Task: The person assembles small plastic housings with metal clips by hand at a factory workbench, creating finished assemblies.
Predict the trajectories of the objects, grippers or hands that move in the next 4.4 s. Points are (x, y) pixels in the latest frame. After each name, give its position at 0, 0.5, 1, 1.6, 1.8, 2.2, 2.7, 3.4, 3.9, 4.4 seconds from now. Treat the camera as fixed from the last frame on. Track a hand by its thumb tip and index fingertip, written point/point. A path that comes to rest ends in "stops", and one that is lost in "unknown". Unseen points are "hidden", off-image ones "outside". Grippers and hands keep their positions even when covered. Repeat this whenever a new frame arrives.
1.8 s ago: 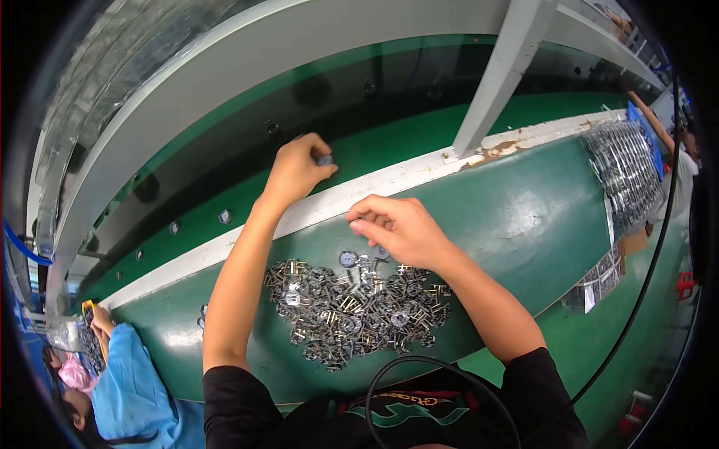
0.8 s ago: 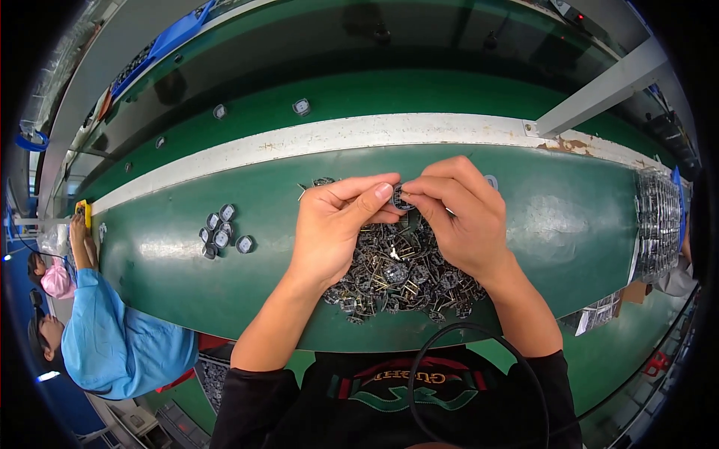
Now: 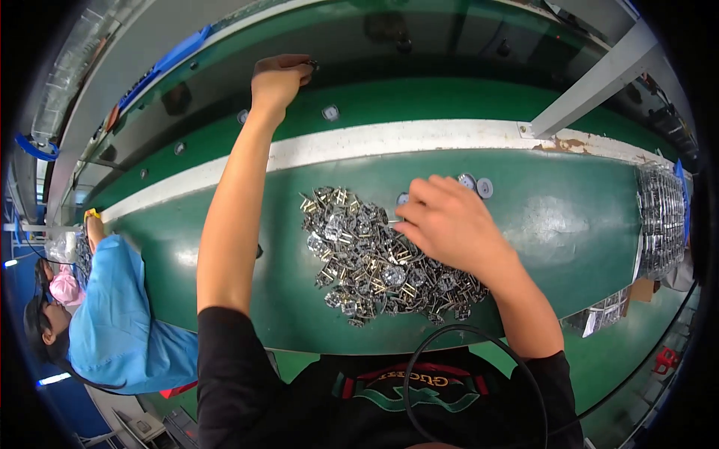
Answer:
gray plastic housing: (311, 67) (358, 39) stops
gray plastic housing: (330, 113) (330, 113) (356, 125) (387, 205) (385, 209) (384, 176) (300, 51) (345, 44) stops
gray plastic housing: (243, 117) (243, 117) (243, 117) (243, 117) (243, 117) (243, 117) (243, 117) (344, 100) (389, 204) (373, 190)
pronged metal clip: hidden (411, 214) (407, 190) (396, 205) (394, 207) (390, 170) hidden hidden hidden hidden
pronged metal clip: hidden hidden hidden hidden hidden hidden (422, 207) (411, 212) (402, 204) (393, 196)
left hand: (313, 64)/(314, 58) (335, 68)/(342, 53) (363, 139)/(363, 114) (383, 218)/(383, 185) (385, 222)/(382, 191) (381, 173)/(377, 147) (296, 49)/(295, 50) (347, 112)/(347, 92) (391, 220)/(390, 192) (375, 207)/(371, 179)
right hand: (407, 224)/(414, 219) (422, 216)/(418, 210) (411, 194)/(410, 185) (405, 205)/(408, 196) (404, 208)/(405, 197) (422, 191)/(407, 174) (432, 202)/(427, 186) (425, 211)/(431, 191) (422, 205)/(419, 183) (400, 202)/(405, 181)

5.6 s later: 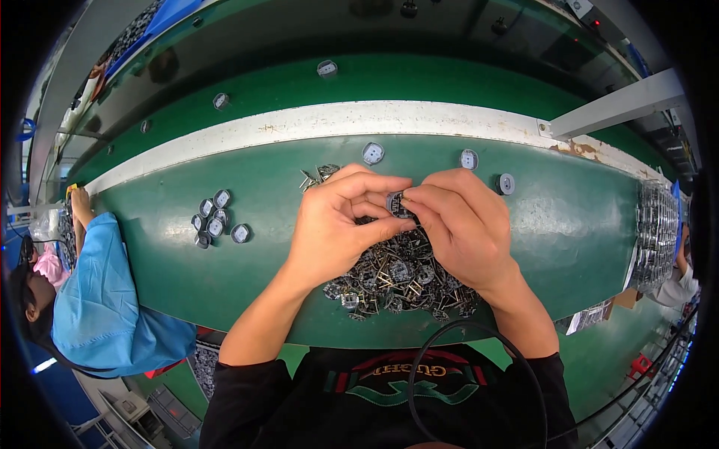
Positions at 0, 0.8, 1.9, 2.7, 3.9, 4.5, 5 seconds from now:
gray plastic housing: (397, 204) (308, 24) (451, 24) stops
gray plastic housing: (327, 68) (327, 68) (427, 183) (429, 190) (441, 197) (372, 14) (448, 12)
pronged metal clip: hidden (391, 192) (428, 167) (425, 179) (410, 194) (360, 25) hidden
pronged metal clip: hidden hidden hidden (398, 146) (398, 146) (460, 149) (510, 154)
left hand: (403, 225)/(407, 180) (311, 26)/(307, 22) (415, 201)/(406, 162) (409, 202)/(408, 161) (404, 218)/(410, 173) (360, 25)/(357, 20) (393, 66)/(415, 46)
right hand: (415, 201)/(417, 194) (407, 198)/(395, 183) (426, 173)/(425, 152) (435, 180)/(432, 164) (422, 191)/(426, 186) (387, 122)/(389, 117) (494, 159)/(488, 147)

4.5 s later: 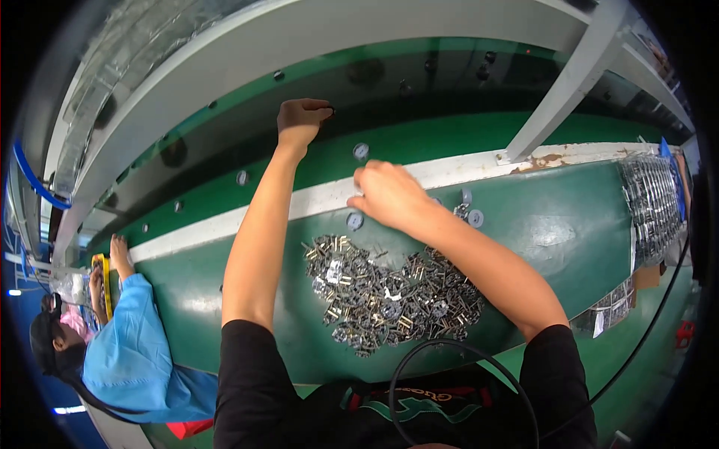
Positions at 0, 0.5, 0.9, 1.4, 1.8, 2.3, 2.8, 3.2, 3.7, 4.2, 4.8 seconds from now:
gray plastic housing: (329, 110) (376, 101) (376, 101) (376, 101) (376, 101) (376, 101) (376, 101) hidden hidden hidden hidden
gray plastic housing: (361, 150) (361, 150) (397, 168) (382, 247) (385, 234) (276, 131) (286, 138) (286, 138) (286, 138) (286, 138) hidden
gray plastic housing: (242, 177) (242, 177) (242, 177) (242, 177) (242, 177) (242, 177) (318, 171) (338, 252) (342, 267) (344, 265) (356, 228)
pronged metal clip: (414, 204) (456, 197) (434, 213) (398, 247) (391, 233) hidden hidden hidden hidden hidden hidden
pronged metal clip: hidden hidden hidden hidden hidden hidden (380, 261) (384, 249) (370, 260) (366, 258) (366, 215)
left hand: (330, 111)/(328, 105) (363, 142)/(377, 119) (386, 187)/(380, 165) (407, 261)/(391, 240) (378, 227)/(379, 209) (275, 124)/(265, 124) (334, 175)/(326, 155) (364, 259)/(361, 231) (382, 271)/(367, 242) (377, 269)/(364, 240) (360, 218)/(362, 201)
right hand: (364, 193)/(366, 188) (450, 203)/(442, 195) (433, 214)/(435, 205) (407, 244)/(407, 237) (423, 232)/(404, 212) (403, 243)/(399, 234) (390, 257)/(384, 247) (388, 245)/(386, 236) (381, 258)/(384, 253) (378, 257)/(378, 253) (397, 236)/(390, 214)

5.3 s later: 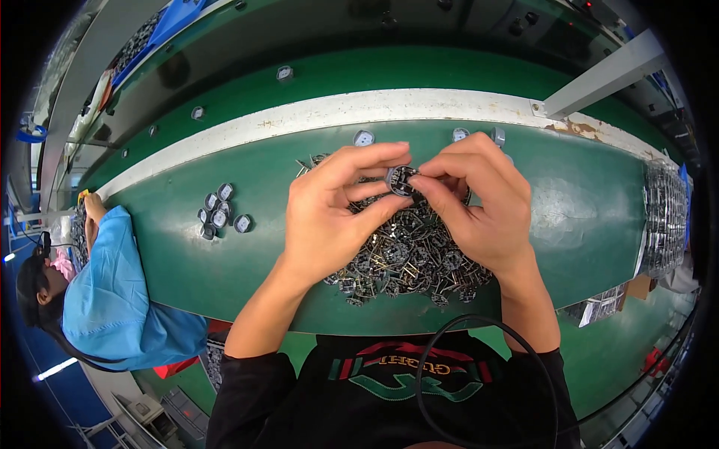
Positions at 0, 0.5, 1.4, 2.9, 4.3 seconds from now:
gray plastic housing: (400, 180) (376, 167) (398, 33) stops
gray plastic housing: (364, 139) (365, 139) (366, 137) (376, 114) (507, 46)
gray plastic housing: (284, 73) (284, 73) (284, 73) (284, 73) (397, 161)
pronged metal clip: (406, 180) (384, 168) hidden hidden hidden
pronged metal clip: hidden hidden (426, 149) (379, 118) hidden
left hand: (402, 202)/(400, 144) (376, 164)/(372, 123) (350, 150)/(376, 124) (374, 120)/(369, 92) (392, 192)/(389, 145)
right hand: (420, 179)/(429, 169) (413, 180)/(414, 168) (432, 155)/(426, 145) (422, 179)/(416, 169) (422, 176)/(424, 156)

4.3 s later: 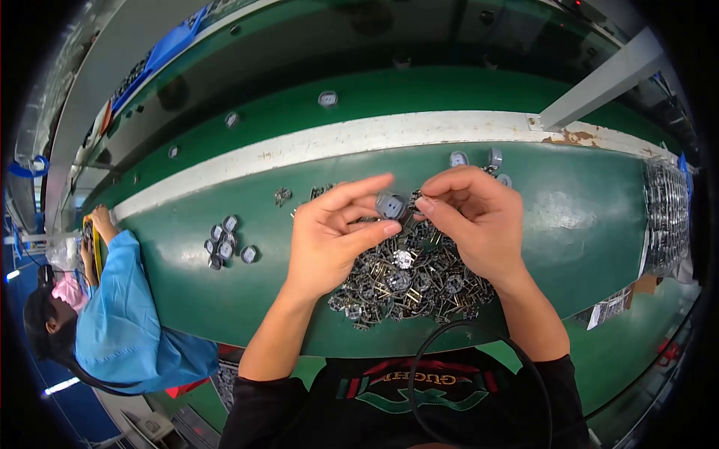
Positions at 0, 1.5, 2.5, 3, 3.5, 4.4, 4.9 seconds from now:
gray plastic housing: (391, 207) (351, 88) (388, 68) stops
gray plastic housing: (328, 99) (328, 99) (418, 157) (394, 217) (384, 224) (350, 60) (377, 55)
gray plastic housing: (231, 119) (231, 119) (231, 119) (231, 119) (231, 119) (231, 119) (402, 91)
pronged metal clip: (417, 202) (353, 87) hidden hidden hidden hidden hidden
pronged metal clip: hidden hidden (455, 147) (411, 206) (404, 214) hidden hidden
left hand: (391, 225)/(386, 179) (348, 89)/(350, 78) (410, 169)/(411, 138) (404, 229)/(402, 188) (404, 231)/(403, 193) (347, 57)/(342, 48) (397, 105)/(399, 79)
right hand: (418, 209)/(419, 189) (414, 189)/(389, 168) (455, 163)/(449, 148) (422, 210)/(414, 197) (411, 215)/(405, 199) (444, 188)/(447, 182) (446, 164)/(445, 152)

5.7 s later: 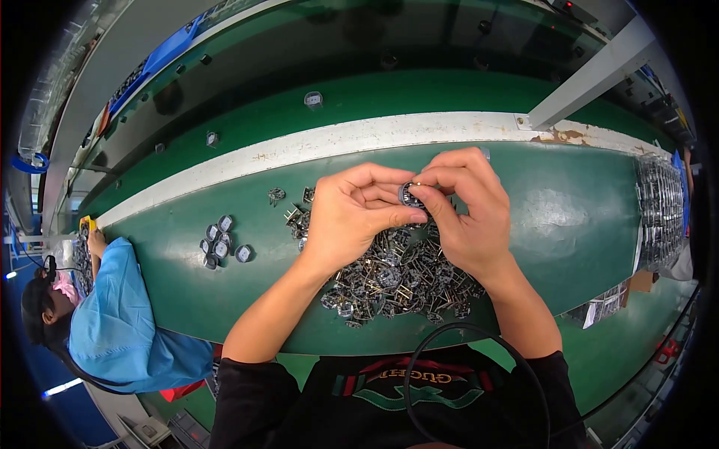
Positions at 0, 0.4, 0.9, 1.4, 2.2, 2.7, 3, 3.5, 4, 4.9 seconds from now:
gray plastic housing: (411, 195) (409, 184) (306, 44) (334, 32) (334, 32) hidden hidden hidden hidden hidden
gray plastic housing: (313, 100) (313, 100) (313, 100) (367, 80) (310, 202) (343, 217) (344, 219) (353, 221) (334, 113) hidden
gray plastic housing: (211, 138) (211, 138) (211, 138) (211, 138) (211, 138) (211, 138) (211, 138) (211, 138) (211, 138) (378, 98)
pronged metal clip: (413, 193) (403, 180) hidden hidden hidden hidden hidden hidden hidden hidden
pronged metal clip: hidden hidden hidden (384, 233) (382, 199) (380, 218) (375, 226) (374, 228) (336, 114) hidden
left hand: (413, 211)/(412, 173) (397, 185)/(400, 159) (302, 40)/(298, 38) (360, 105)/(363, 83) (358, 218)/(357, 178) (367, 239)/(374, 200) (371, 245)/(379, 203) (372, 249)/(380, 205) (325, 119)/(325, 104) (350, 110)/(351, 95)
right hand: (418, 187)/(423, 180) (418, 182)/(414, 168) (382, 241)/(379, 228) (391, 242)/(395, 235) (385, 213)/(387, 183) (391, 216)/(389, 206) (383, 218)/(384, 209) (385, 224)/(382, 214) (447, 185)/(438, 174) (413, 241)/(411, 236)

